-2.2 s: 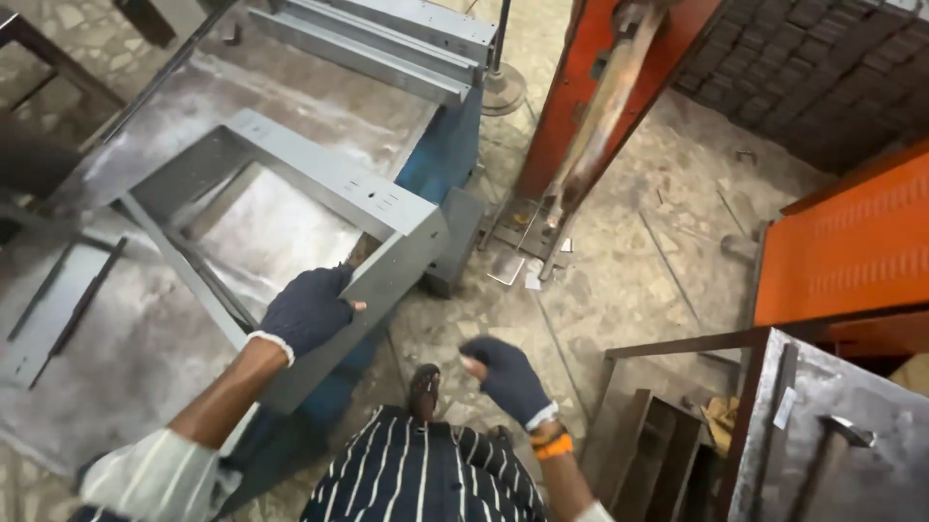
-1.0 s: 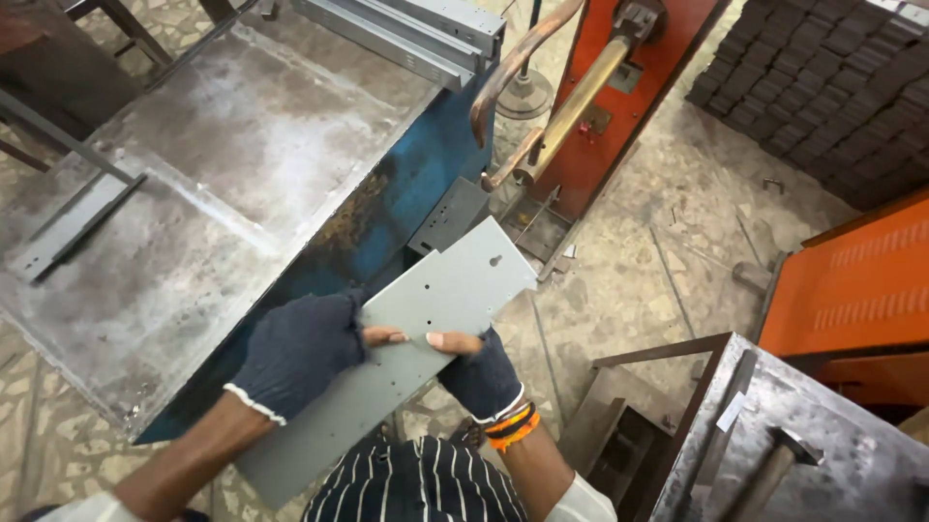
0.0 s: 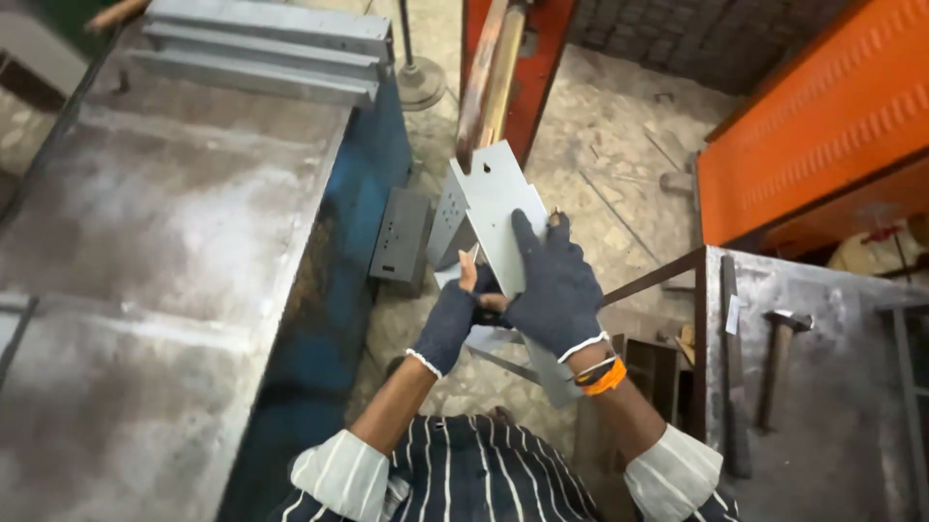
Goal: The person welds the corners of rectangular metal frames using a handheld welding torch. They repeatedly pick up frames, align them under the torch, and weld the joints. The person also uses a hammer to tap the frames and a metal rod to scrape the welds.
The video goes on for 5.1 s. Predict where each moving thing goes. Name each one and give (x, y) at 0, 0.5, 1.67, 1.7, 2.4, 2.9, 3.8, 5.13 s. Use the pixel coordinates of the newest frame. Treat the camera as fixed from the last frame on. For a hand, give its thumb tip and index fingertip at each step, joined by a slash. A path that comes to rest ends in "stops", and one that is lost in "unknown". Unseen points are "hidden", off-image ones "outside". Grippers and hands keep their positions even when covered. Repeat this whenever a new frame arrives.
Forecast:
grey rectangular metal frame: (501, 276) (502, 268) (550, 282) (545, 283) (519, 281) (496, 281) (510, 273) (507, 284)
small flat metal strip: (732, 315) (732, 315) hidden hidden (482, 271) (445, 219) (503, 217) (513, 235)
left hand: (464, 255)/(510, 281) (510, 265)/(510, 269) (531, 270)/(518, 244) (527, 269)/(526, 251) (480, 257)/(496, 257) (435, 228)/(435, 222) (492, 191)/(485, 168) (496, 191)/(493, 172)
right hand: (479, 301)/(517, 210) (492, 308)/(539, 223) (743, 322)/(753, 326) (742, 318)/(751, 322) (516, 264)/(548, 226) (491, 296)/(542, 209) stops

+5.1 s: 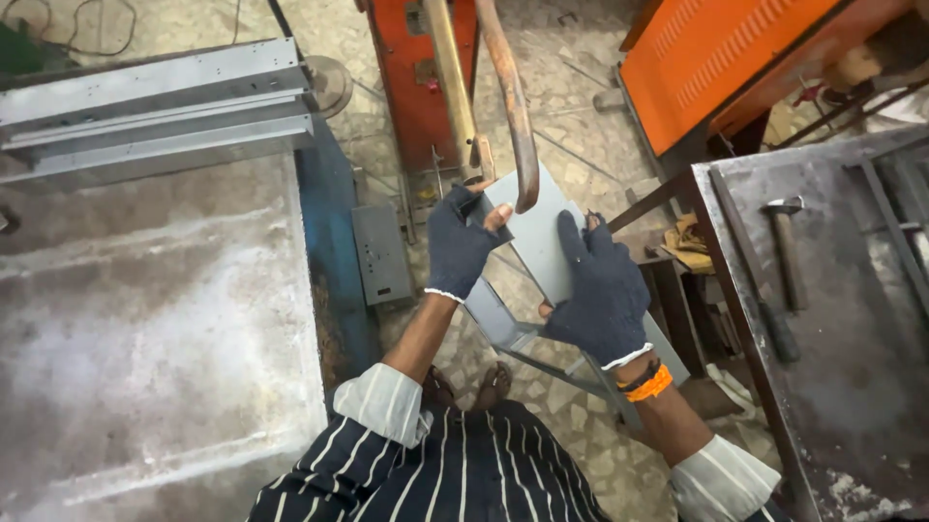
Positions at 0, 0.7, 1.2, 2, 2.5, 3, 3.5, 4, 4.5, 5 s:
grey rectangular metal frame: (559, 297) (570, 290) (576, 296) (585, 289) (587, 290) (593, 289) (590, 292) (594, 291) (590, 286) (582, 274)
small flat metal strip: (491, 222) (497, 236) (488, 233) (498, 237) (500, 246) (502, 241) (500, 238) (502, 236) (496, 232) (486, 229)
left hand: (509, 207)/(493, 186) (507, 209)/(494, 183) (487, 210)/(489, 189) (486, 208)/(478, 181) (491, 215)/(486, 195) (534, 263)/(494, 202) (525, 248)/(490, 210) (529, 255)/(491, 208) (522, 245)/(488, 204) (518, 242)/(480, 198)
right hand: (547, 313)/(566, 214) (562, 314)/(573, 211) (565, 314)/(575, 217) (576, 311)/(576, 223) (571, 313)/(576, 226) (574, 315)/(577, 229) (573, 315)/(579, 230) (572, 315)/(579, 231) (570, 311)/(574, 229) (563, 304)/(565, 222)

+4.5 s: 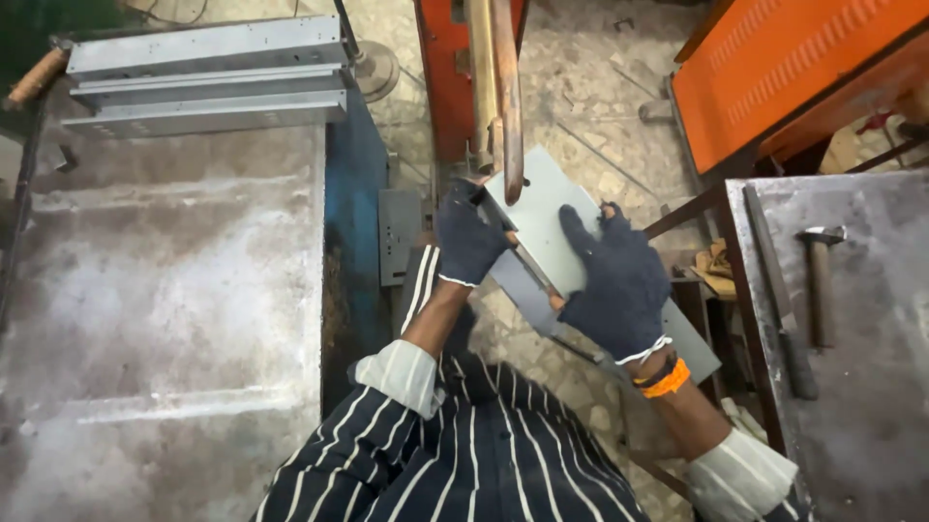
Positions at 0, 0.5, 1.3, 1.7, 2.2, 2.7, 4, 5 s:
grey rectangular metal frame: (581, 276) (574, 262) (613, 236) (612, 244) (584, 279) (534, 326) (545, 354) (581, 357)
small flat metal strip: (496, 213) (486, 207) (507, 225) (513, 227) (502, 227) (505, 250) (501, 242) (465, 253)
left hand: (522, 230)/(491, 183) (516, 225)/(483, 176) (533, 234)/(482, 196) (542, 240)/(493, 196) (525, 245)/(496, 190) (520, 274)/(505, 202) (488, 278)/(480, 275) (634, 324)/(645, 312)
right hand: (555, 297)/(566, 212) (548, 290)/(558, 205) (594, 262)/(573, 193) (593, 271)/(576, 200) (559, 308)/(570, 229) (527, 311)/(588, 220) (731, 398)/(864, 333) (586, 353)/(596, 337)

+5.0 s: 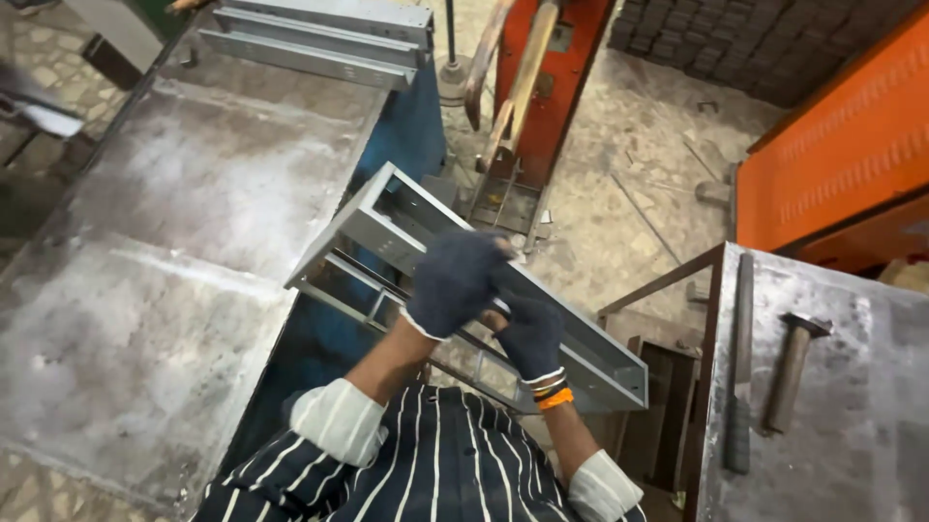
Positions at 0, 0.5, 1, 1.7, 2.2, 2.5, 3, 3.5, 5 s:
grey rectangular metal frame: (464, 297) (448, 288) (391, 271) (405, 215) (410, 208) (412, 206) (413, 201) (409, 205) (402, 207)
small flat metal strip: (412, 187) (393, 184) (420, 181) (426, 112) (425, 115) (433, 185) (532, 165) (501, 162) (482, 174)
left hand: (500, 266)/(507, 253) (376, 189)/(376, 215) (407, 186)/(408, 213) (411, 120)/(414, 147) (410, 119)/(411, 151) (415, 179)/(408, 187) (433, 158)/(430, 127) (431, 158)/(433, 138) (423, 156)/(425, 141)
right hand: (484, 311)/(503, 306) (500, 318)/(519, 310) (485, 263)/(486, 248) (450, 198)/(509, 144) (451, 200)/(508, 135) (460, 194)/(499, 174) (535, 177)/(535, 176) (515, 154)/(516, 141) (451, 177)/(494, 135)

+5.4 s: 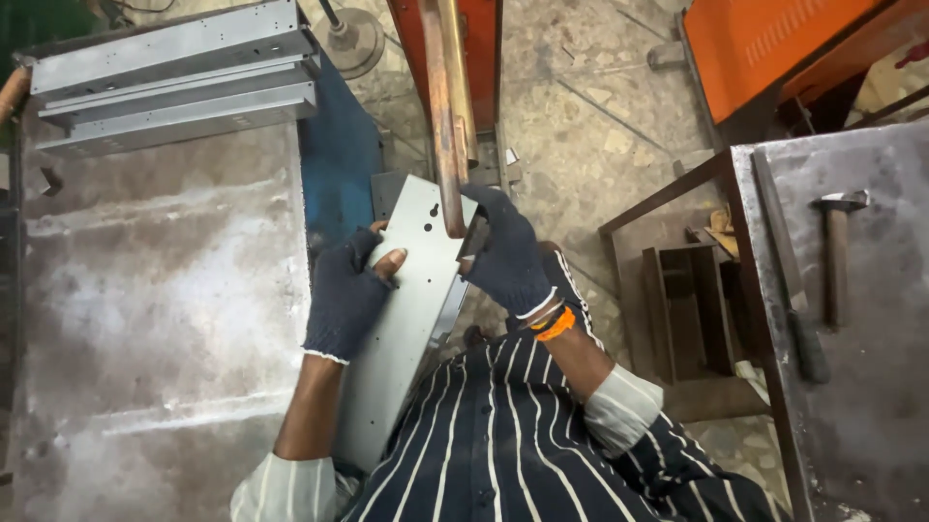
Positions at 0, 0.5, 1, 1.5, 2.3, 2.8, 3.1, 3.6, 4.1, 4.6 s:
grey rectangular metal frame: (406, 312) (406, 315) (405, 321) (404, 326) (403, 313) (363, 290) (350, 278) (358, 271) (375, 324) (403, 400)
small flat metal strip: (476, 236) (473, 236) (476, 245) (475, 250) (479, 243) (469, 258) (461, 259) (459, 249) hidden hidden
left hand: (400, 254)/(392, 226) (400, 257)/(388, 228) (404, 259)/(392, 231) (405, 262)/(392, 234) (407, 243)/(398, 221) (398, 218)/(374, 185) (398, 209)/(370, 202) (393, 200)/(374, 205) (398, 241)/(384, 259) (420, 304)/(402, 314)
right hand: (449, 255)/(466, 191) (477, 213)/(467, 195) (480, 214)/(470, 196) (453, 276)/(473, 205) (453, 246)/(482, 192) (494, 285)/(488, 214) (496, 293)/(485, 214) (488, 285)/(484, 213) (505, 255)/(503, 239) (537, 308)/(536, 301)

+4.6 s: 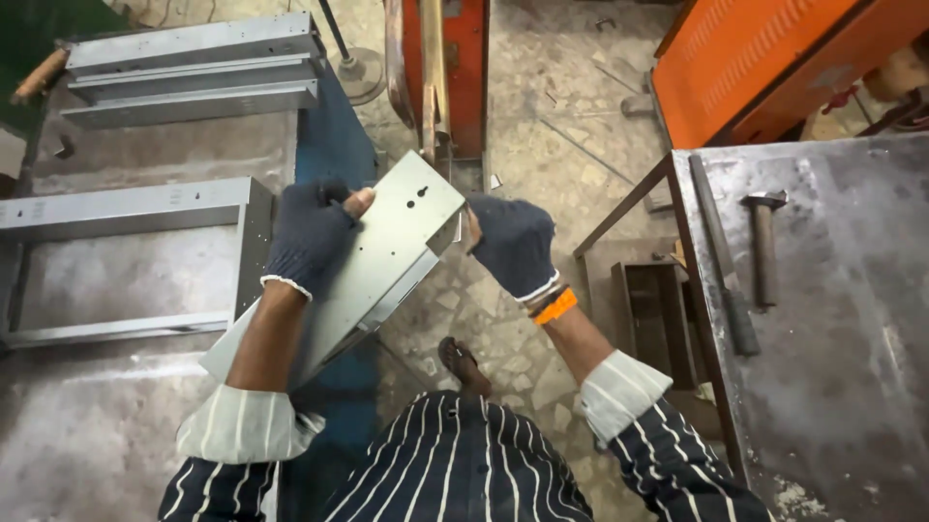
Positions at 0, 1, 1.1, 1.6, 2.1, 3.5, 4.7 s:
grey rectangular metal frame: (348, 283) (633, 465) (657, 455) (752, 422) outside outside outside
small flat metal strip: hidden (616, 278) (649, 247) (637, 188) (628, 145) (746, 218) hidden
long metal file with dark handle: (721, 254) (721, 254) (721, 254) hidden hidden (713, 229) (621, 171)
left hand: (370, 195)/(355, 210) (622, 303)/(606, 317) (657, 276)/(639, 289) (698, 174)/(683, 184) (642, 151)/(638, 176) (754, 226)/(751, 234) (404, 194)/(409, 200)
right hand: (475, 212)/(473, 203) (662, 481)/(680, 467) (690, 482)/(684, 476) (750, 403)/(765, 447) (893, 272)/(919, 303) outside (639, 231)/(638, 206)

